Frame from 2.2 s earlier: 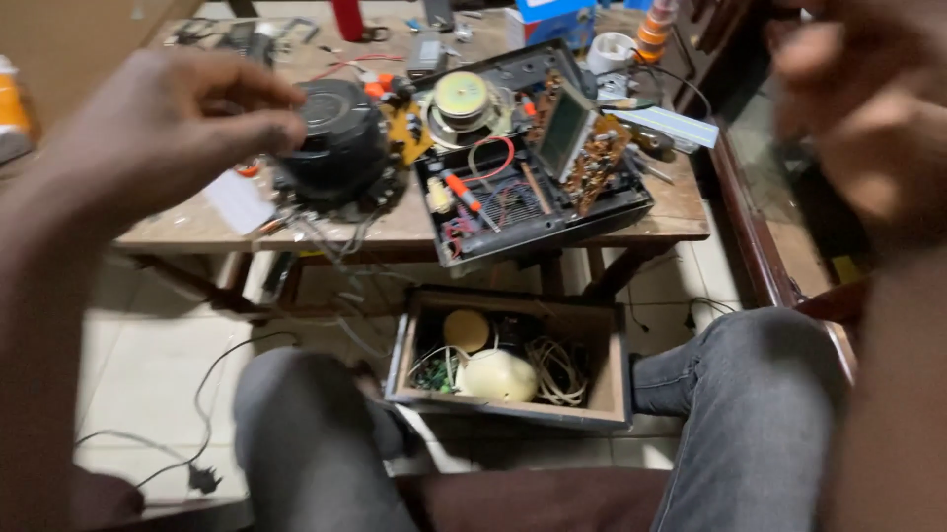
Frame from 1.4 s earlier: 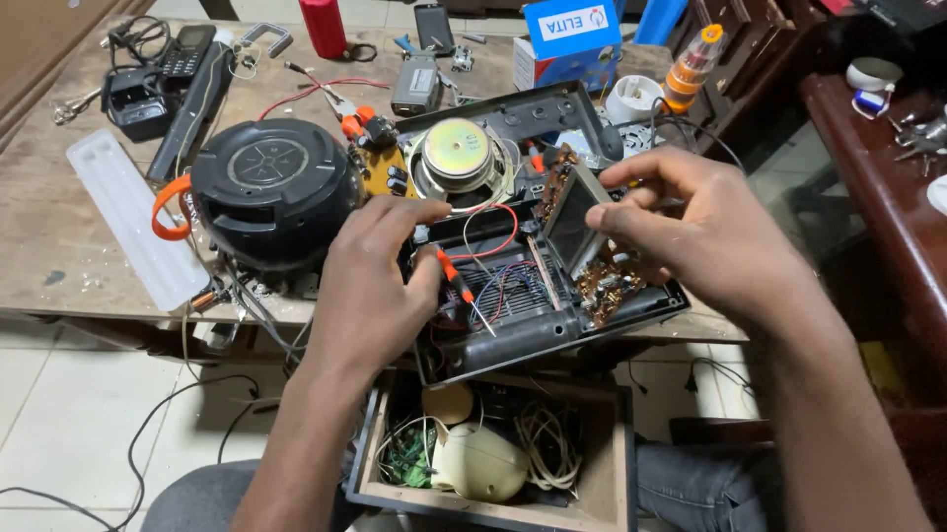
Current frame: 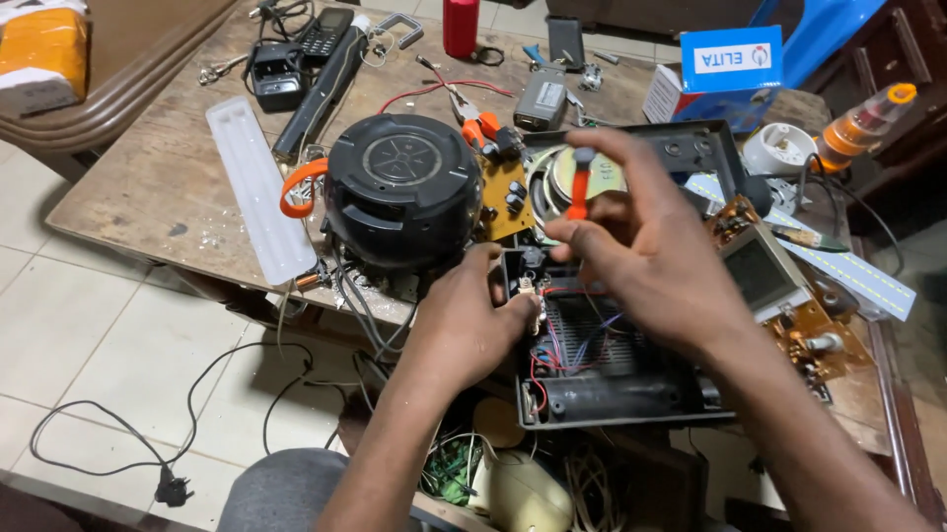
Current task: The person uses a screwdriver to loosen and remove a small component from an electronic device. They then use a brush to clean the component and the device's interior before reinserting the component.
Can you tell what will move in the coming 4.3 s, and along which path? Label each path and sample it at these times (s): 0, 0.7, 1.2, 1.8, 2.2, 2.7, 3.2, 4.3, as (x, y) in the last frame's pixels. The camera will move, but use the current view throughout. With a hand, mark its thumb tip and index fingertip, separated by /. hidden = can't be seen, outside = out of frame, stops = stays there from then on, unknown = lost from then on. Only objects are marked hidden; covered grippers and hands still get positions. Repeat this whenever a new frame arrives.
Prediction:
orange and grey screwdriver: (579, 197) (568, 216) (553, 232) (563, 227) (566, 232) (565, 236) (559, 236) hidden
open black radio casing: (621, 347) (621, 359) (628, 366) (627, 369) (629, 371) (629, 371) (629, 379) (635, 348)
left hand: (532, 301)/(503, 257) (538, 308)/(518, 271) (532, 307)/(521, 270) (523, 276)/(536, 258) (520, 282)/(553, 248) (520, 286)/(550, 245) (520, 282)/(531, 292) (553, 317)/(503, 263)
right hand: (550, 231)/(563, 141) (541, 238)/(555, 195) (522, 262)/(543, 234) (523, 256)/(558, 258) (525, 247)/(574, 263) (521, 260)/(584, 269) (519, 241)/(572, 254) (539, 266)/(563, 277)

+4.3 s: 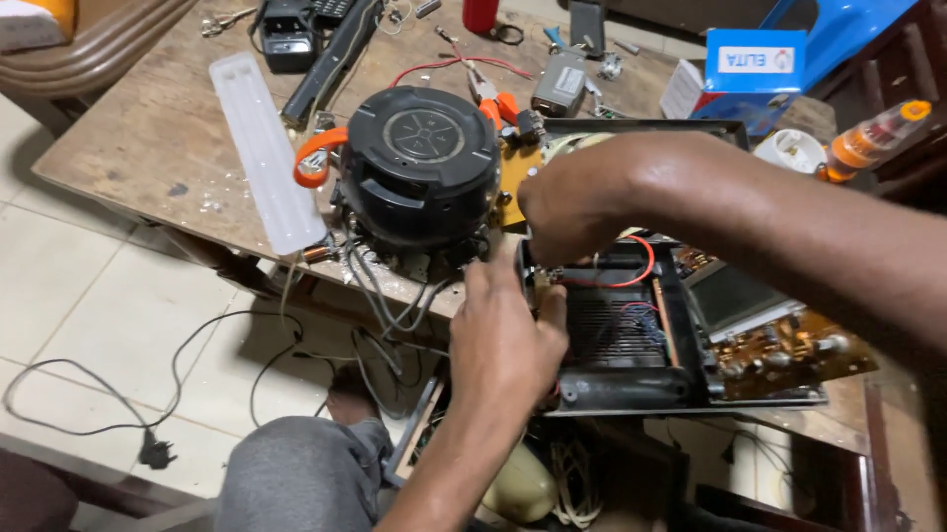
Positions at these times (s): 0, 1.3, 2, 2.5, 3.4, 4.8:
open black radio casing: (636, 328) (633, 350) (594, 271) (603, 269) (613, 279) (624, 260)
left hand: (558, 293)/(511, 236) (556, 299)/(528, 254) (530, 218)/(513, 200) (542, 208)/(522, 191) (501, 197)/(511, 190) (520, 165)/(531, 152)
right hand: (553, 239)/(574, 253) (564, 271)/(604, 273) (540, 180)/(531, 181) (545, 178)/(541, 163) (509, 123)/(522, 113) (513, 120)/(547, 145)

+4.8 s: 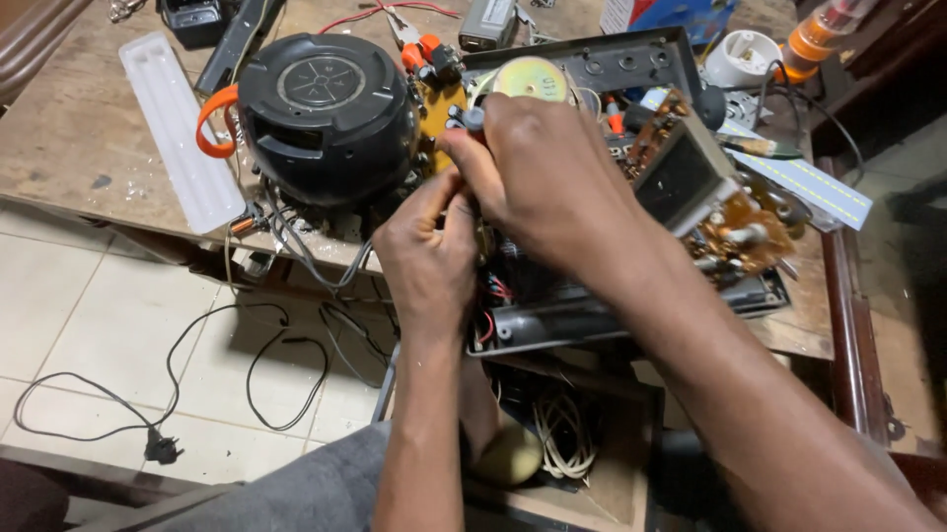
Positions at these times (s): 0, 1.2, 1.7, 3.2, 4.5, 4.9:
orange and grey screwdriver: (472, 130) (518, 130) (532, 176) (557, 179) (570, 179) (567, 171)
open black radio casing: (592, 303) (640, 329) stops
wooden box of cables and parts: (540, 440) (533, 430) (547, 477) stops
left hand: (464, 188)/(476, 170) (524, 166)/(516, 145) (530, 209)/(542, 196) (542, 234)/(558, 198) (557, 225)/(562, 208) (560, 232)/(567, 202)
right hand: (444, 140)/(491, 163) (525, 516)/(520, 505) (554, 458)/(601, 472) (538, 199)/(604, 207) (537, 211)/(565, 184) (543, 210)/(557, 137)

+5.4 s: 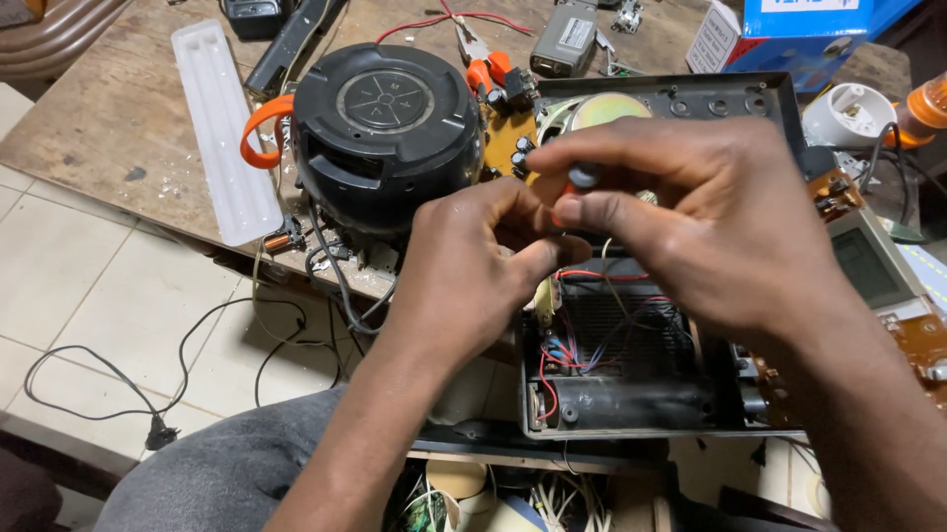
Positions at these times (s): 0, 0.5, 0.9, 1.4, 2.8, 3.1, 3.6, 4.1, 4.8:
orange and grey screwdriver: (574, 188) (577, 174) (561, 201) (577, 185) (498, 114) (470, 99) (495, 100) (478, 102) (440, 78)
left hand: (563, 250)/(556, 247) (558, 242)/(570, 228) (576, 253)/(562, 197) (567, 240)/(553, 233) (525, 172)/(525, 174) (499, 151)/(496, 161) (517, 160)/(513, 168) (510, 159)/(495, 180) (460, 126)/(469, 125)
right hand: (559, 209)/(535, 160) (534, 200)/(577, 156) (580, 188)/(540, 146) (536, 206)/(551, 181) (535, 236)/(536, 239) (570, 302)/(550, 312) (550, 313)/(540, 322) (553, 311)/(549, 311) (500, 269)/(494, 259)

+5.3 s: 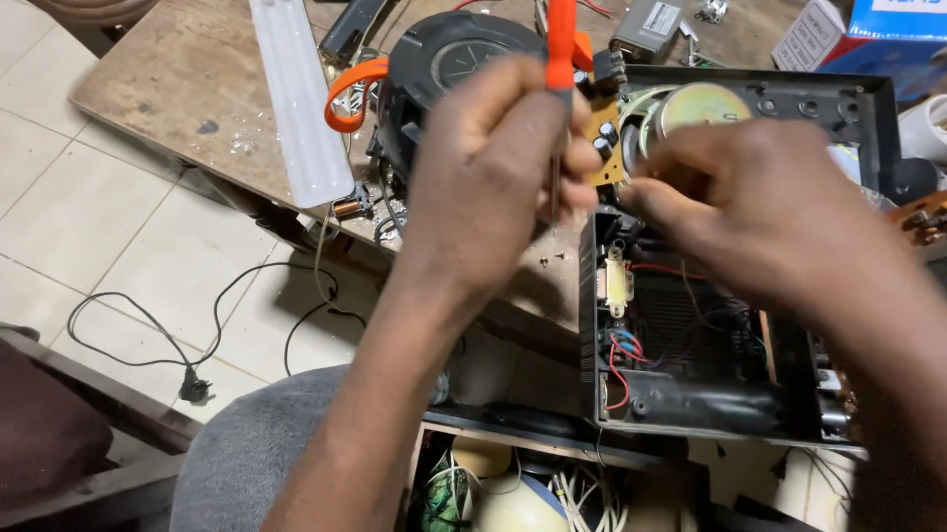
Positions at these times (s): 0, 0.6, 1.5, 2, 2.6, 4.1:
orange and grey screwdriver: (559, 71) (582, 180) (589, 177) (582, 181) (615, 193) (574, 174)
small metal transformer: (616, 281) (603, 275) (628, 269) (656, 258) (685, 258) (677, 283)
open black radio casing: (703, 340) (692, 362) (695, 358) (704, 346) stops
left hand: (559, 109)/(587, 127) (575, 222)/(563, 244) (593, 220)/(574, 236) (599, 206)/(597, 232) (646, 257)/(641, 235) (610, 133)/(623, 172)
right hand: (631, 195)/(635, 189) (599, 311)/(593, 239) (663, 297)/(621, 229) (685, 289)/(652, 226) (723, 300)/(686, 222) (698, 338)/(707, 271)

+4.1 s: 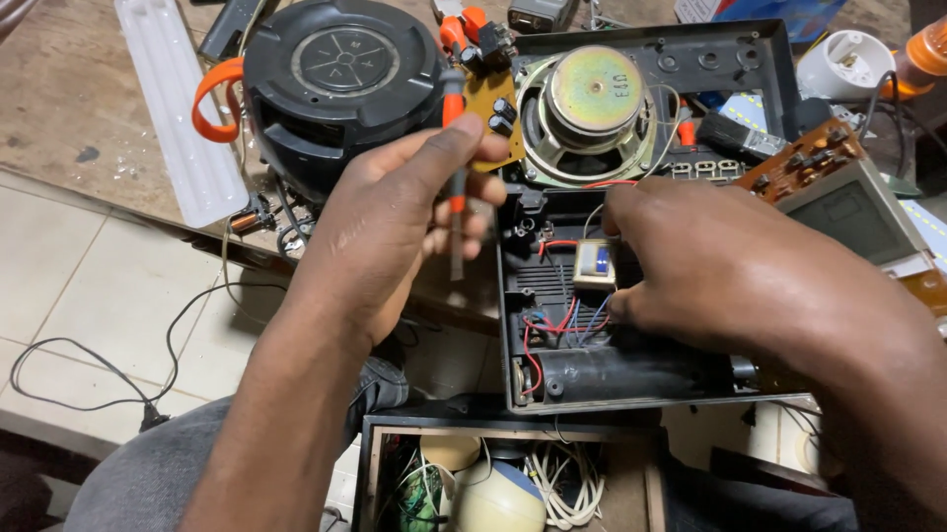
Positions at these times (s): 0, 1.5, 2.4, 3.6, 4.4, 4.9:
orange and grey screwdriver: (454, 166) (565, 254) (561, 258) (565, 255) (530, 290) (560, 252)
small metal transformer: (595, 263) (538, 267) (538, 267) (538, 267) hidden hidden
open black radio casing: (621, 325) (605, 332) (609, 335) (611, 336) (582, 346) (600, 367)
left hand: (476, 119)/(511, 157) (505, 317)/(510, 260) (506, 317)/(512, 264) (516, 318)/(519, 251) (532, 295)/(477, 209) (540, 299)/(565, 280)
right hand: (622, 317)/(627, 247) (564, 252)/(569, 267) (556, 260)/(568, 275) (560, 263)/(567, 273) (574, 306)/(582, 298) (537, 271)/(558, 268)

